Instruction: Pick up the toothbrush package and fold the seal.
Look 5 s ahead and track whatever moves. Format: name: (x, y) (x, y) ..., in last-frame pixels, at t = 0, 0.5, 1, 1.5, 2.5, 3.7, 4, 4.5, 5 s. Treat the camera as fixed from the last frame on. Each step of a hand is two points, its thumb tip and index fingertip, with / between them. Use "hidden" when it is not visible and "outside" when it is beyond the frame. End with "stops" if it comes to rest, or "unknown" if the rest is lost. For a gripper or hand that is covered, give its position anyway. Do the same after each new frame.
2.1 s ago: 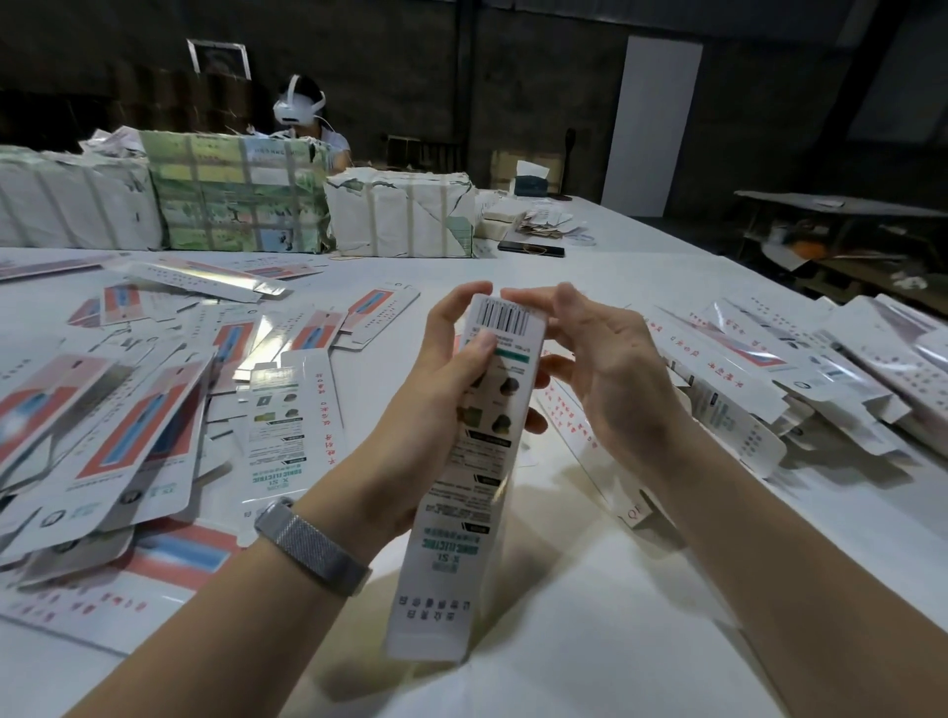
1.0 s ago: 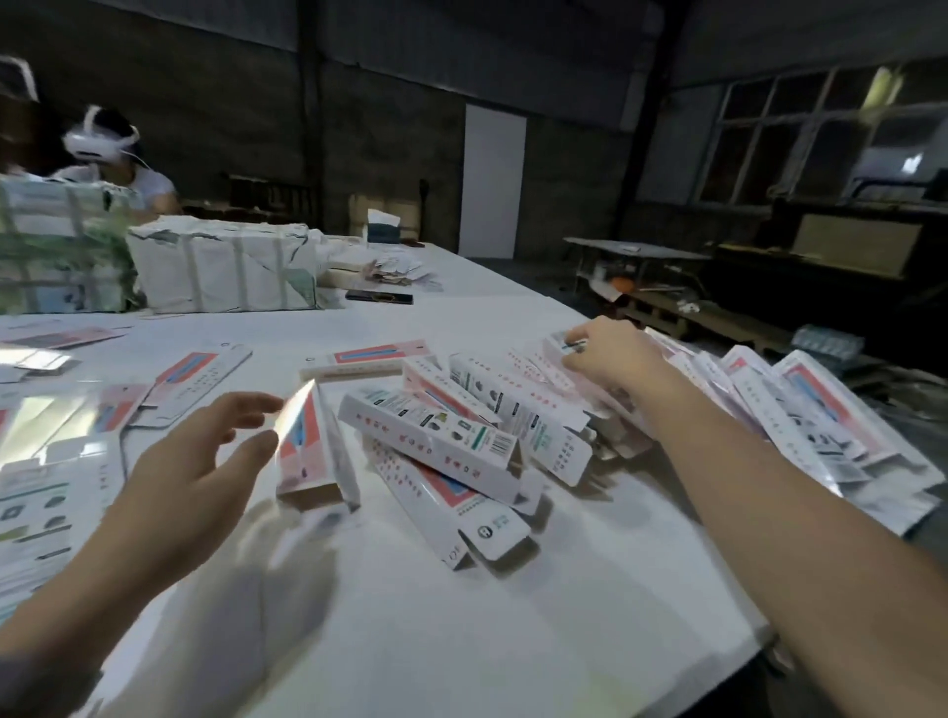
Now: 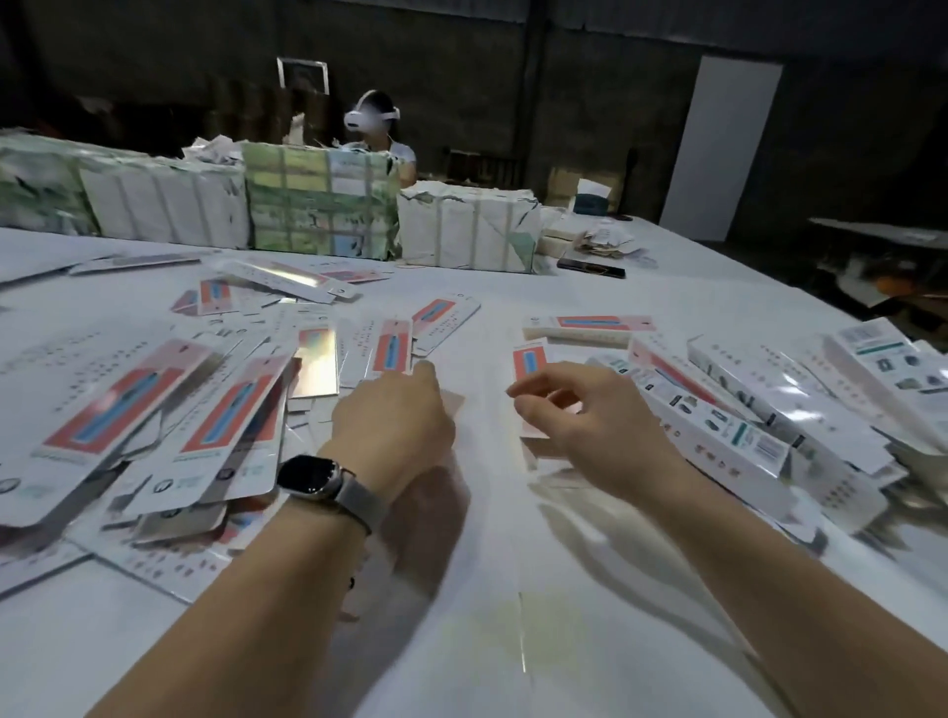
white and red toothbrush box: (463, 400) (519, 384) (533, 422) (544, 459) (563, 472) (577, 499) (577, 505) (583, 511) (559, 504)
left hand: (424, 405)/(422, 375) (501, 318)/(534, 272) (536, 311)/(600, 356) (548, 333)/(612, 387) (558, 331)/(549, 285) (559, 351)/(554, 292) (570, 365)/(572, 302) (600, 378)/(593, 305) (556, 348)/(568, 320)
right hand: (516, 399)/(504, 400) (557, 335)/(568, 270) (544, 359)/(556, 285) (587, 312)/(592, 339) (596, 313)/(587, 294) (603, 341)/(597, 297) (591, 328)/(594, 341) (603, 319)/(597, 340) (619, 304)/(571, 325)

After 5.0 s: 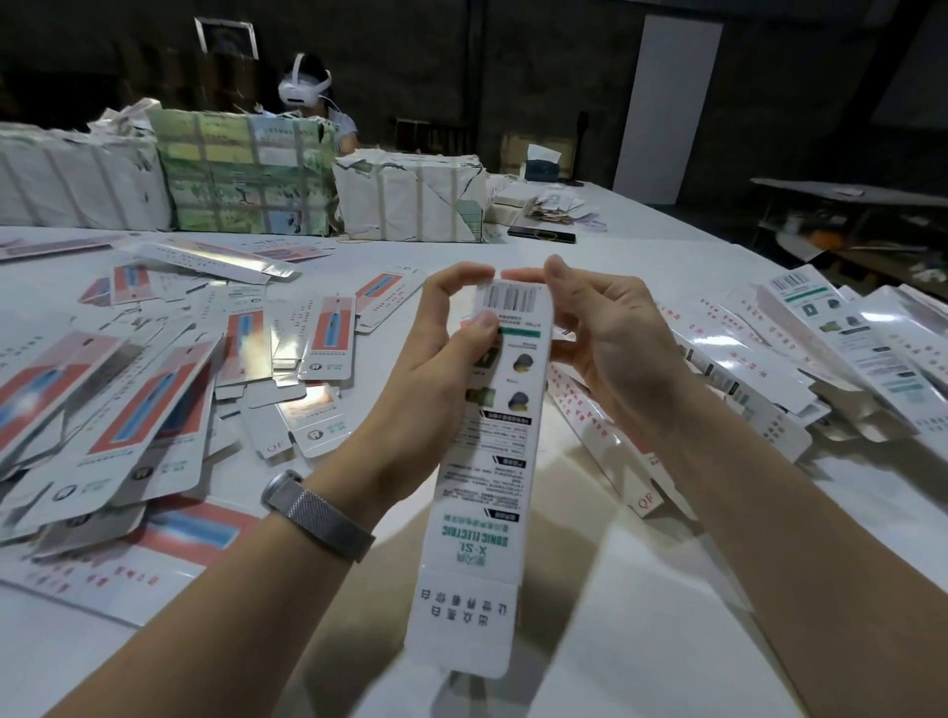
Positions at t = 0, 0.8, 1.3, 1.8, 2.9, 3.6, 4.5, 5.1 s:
white and red toothbrush box: (489, 471) (611, 286) outside hidden (843, 334) stops
white and red toothbrush box: (326, 338) (326, 338) (326, 338) (326, 338) (366, 328) (496, 275) (425, 323) (476, 376)
left hand: (488, 311)/(498, 281) (444, 262)/(450, 224) unknown
right hand: (550, 261)/(504, 287) (603, 231)/(616, 192) (883, 320)/(880, 292) (754, 270)/(748, 274) (437, 355)/(427, 368) (503, 257)/(550, 222) (442, 301)/(423, 274) (482, 259)/(491, 207)

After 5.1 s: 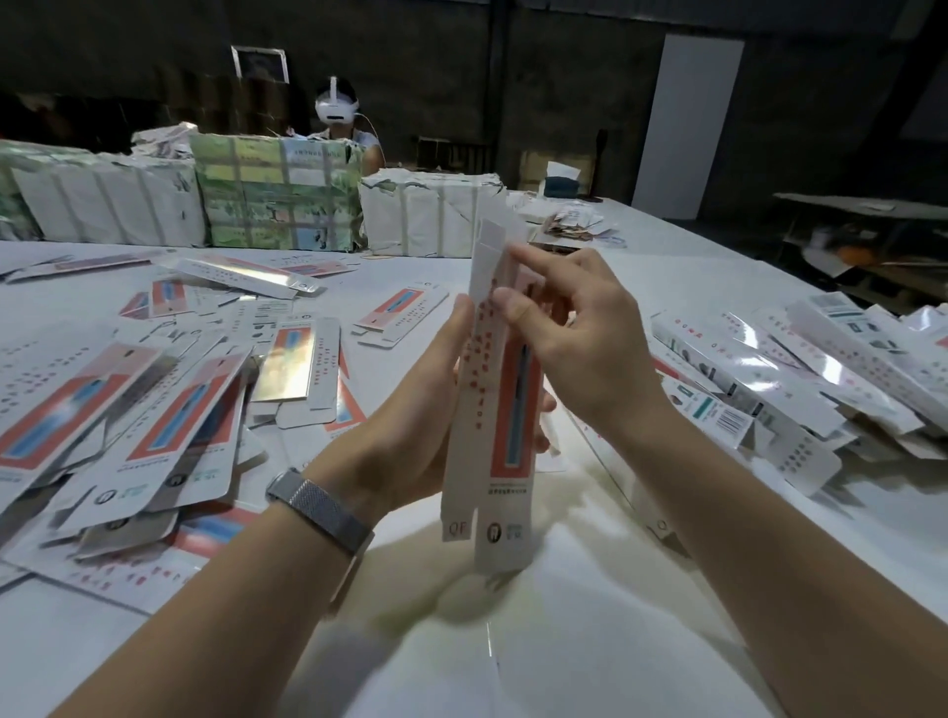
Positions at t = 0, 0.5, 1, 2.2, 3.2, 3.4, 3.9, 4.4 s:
white and red toothbrush box: (496, 392) (507, 445) (521, 454) (491, 433) (514, 481) (513, 485) (513, 490) (494, 485)
left hand: (473, 296)/(555, 345) (503, 299)/(576, 365) (518, 320)/(569, 393) (475, 296)/(445, 250) (503, 324)/(490, 283) (513, 331)/(499, 281) (524, 335)/(513, 282) (494, 315)/(489, 297)
right hand: (503, 279)/(513, 229) (516, 264)/(523, 307) (539, 272)/(558, 305) (493, 301)/(481, 258) (504, 303)/(504, 311) (514, 321)/(501, 312) (523, 309)/(509, 305) (517, 282)/(488, 299)

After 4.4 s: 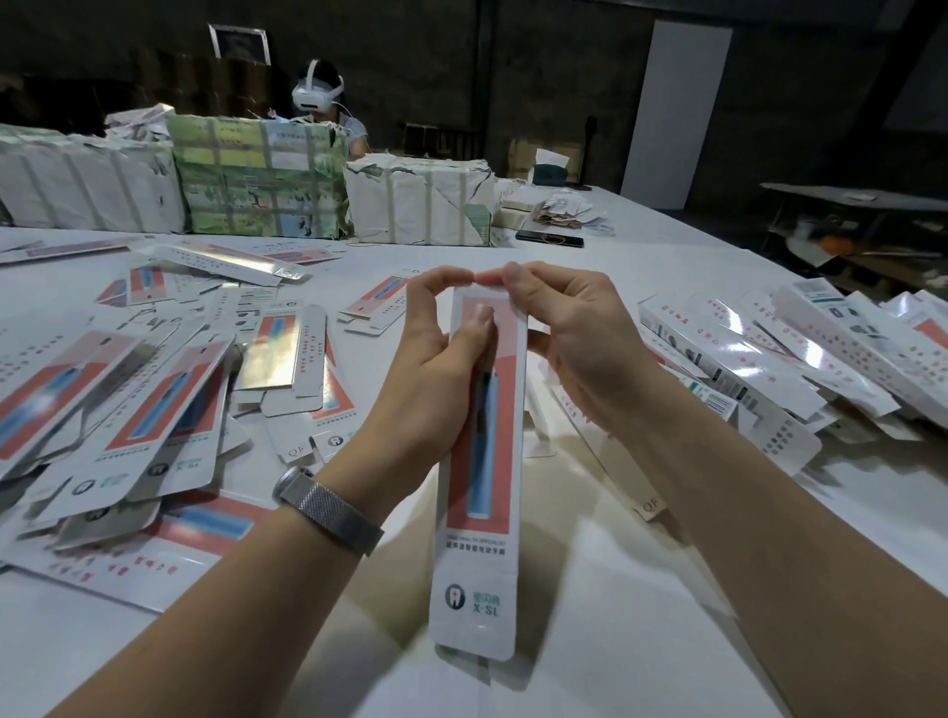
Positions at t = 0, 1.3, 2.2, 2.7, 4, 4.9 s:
white and red toothbrush box: (481, 466) (889, 391) (881, 381) stops
white and red toothbrush box: (280, 349) (280, 349) (280, 349) (340, 329) (482, 423) (490, 450)
left hand: (482, 299)/(477, 281) (446, 349)/(457, 335) (390, 396)/(383, 357) (339, 340)/(368, 258) (462, 289)/(533, 320) (473, 302)/(496, 287)
right hand: (505, 266)/(475, 283) (822, 351)/(834, 343) (432, 372)/(419, 378) (459, 358)/(441, 354) (520, 296)/(524, 282) (510, 327)/(509, 300)

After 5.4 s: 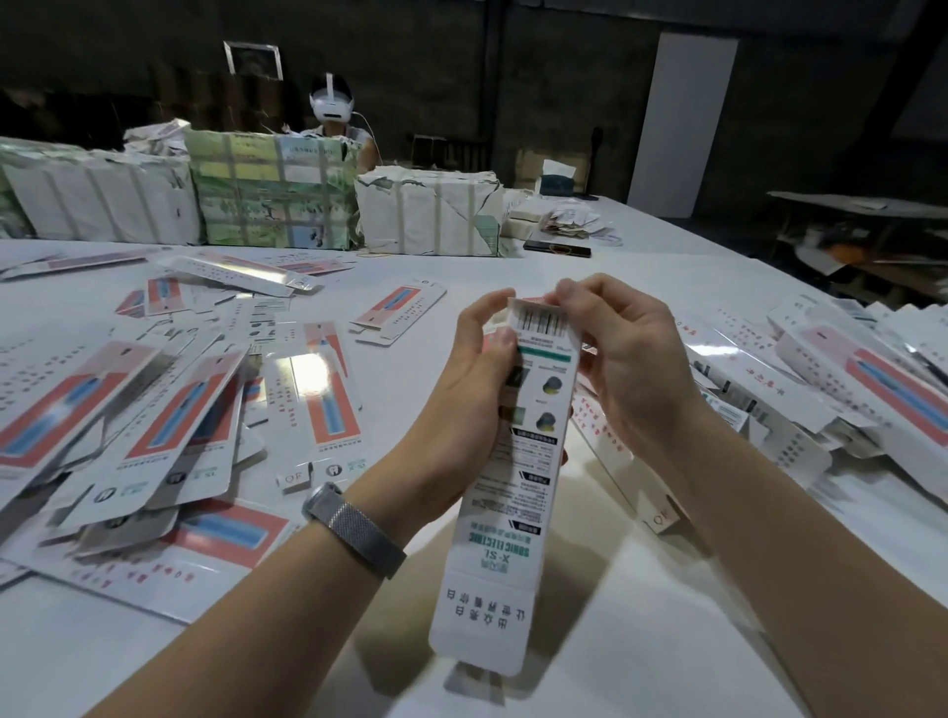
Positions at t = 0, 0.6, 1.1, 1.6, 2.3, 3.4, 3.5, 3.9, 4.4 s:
white and red toothbrush box: (508, 481) (508, 489) (500, 489) (497, 484) (598, 369) (823, 356) stops
white and red toothbrush box: (313, 403) (313, 403) (313, 403) (313, 403) (313, 403) (313, 403) (313, 403) (335, 363) (467, 403)
left hand: (505, 320)/(521, 291) (532, 334)/(533, 262) (530, 336)/(544, 276) (507, 324)/(524, 297) (516, 305)/(473, 228) (383, 391)/(336, 360) (394, 403)/(333, 395) (386, 389)/(376, 364) (474, 360)/(479, 283)
right hand: (555, 286)/(545, 308) (561, 296)/(550, 312) (564, 299)/(560, 318) (568, 283)/(529, 314) (507, 349)/(528, 251) (419, 381)/(410, 373) (400, 400)/(396, 398) (451, 394)/(435, 397) (522, 291)/(539, 229)

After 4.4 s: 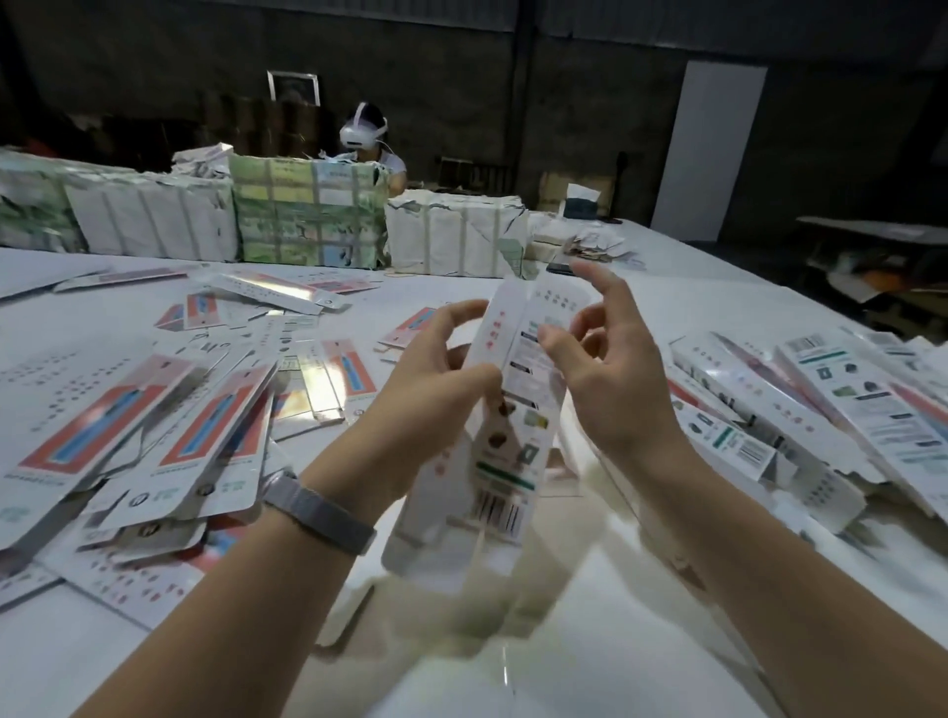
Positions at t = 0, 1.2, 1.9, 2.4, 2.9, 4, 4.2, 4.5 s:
white and red toothbrush box: (489, 429) (528, 470) (529, 462) (527, 490) (535, 513) (522, 509) (551, 449) (571, 430)
left hand: (497, 386)/(503, 311) (513, 330)/(594, 386) (530, 335)/(564, 350) (517, 338)/(531, 317) (532, 354)/(524, 299) (520, 350)/(528, 335) (509, 336)/(493, 313) (490, 315)/(505, 297)
right hand: (546, 320)/(564, 261) (532, 319)/(545, 338) (541, 329)/(537, 290) (546, 336)/(547, 330) (563, 312)/(549, 331) (575, 302)/(532, 328) (594, 288)/(538, 286) (516, 379)/(522, 298)

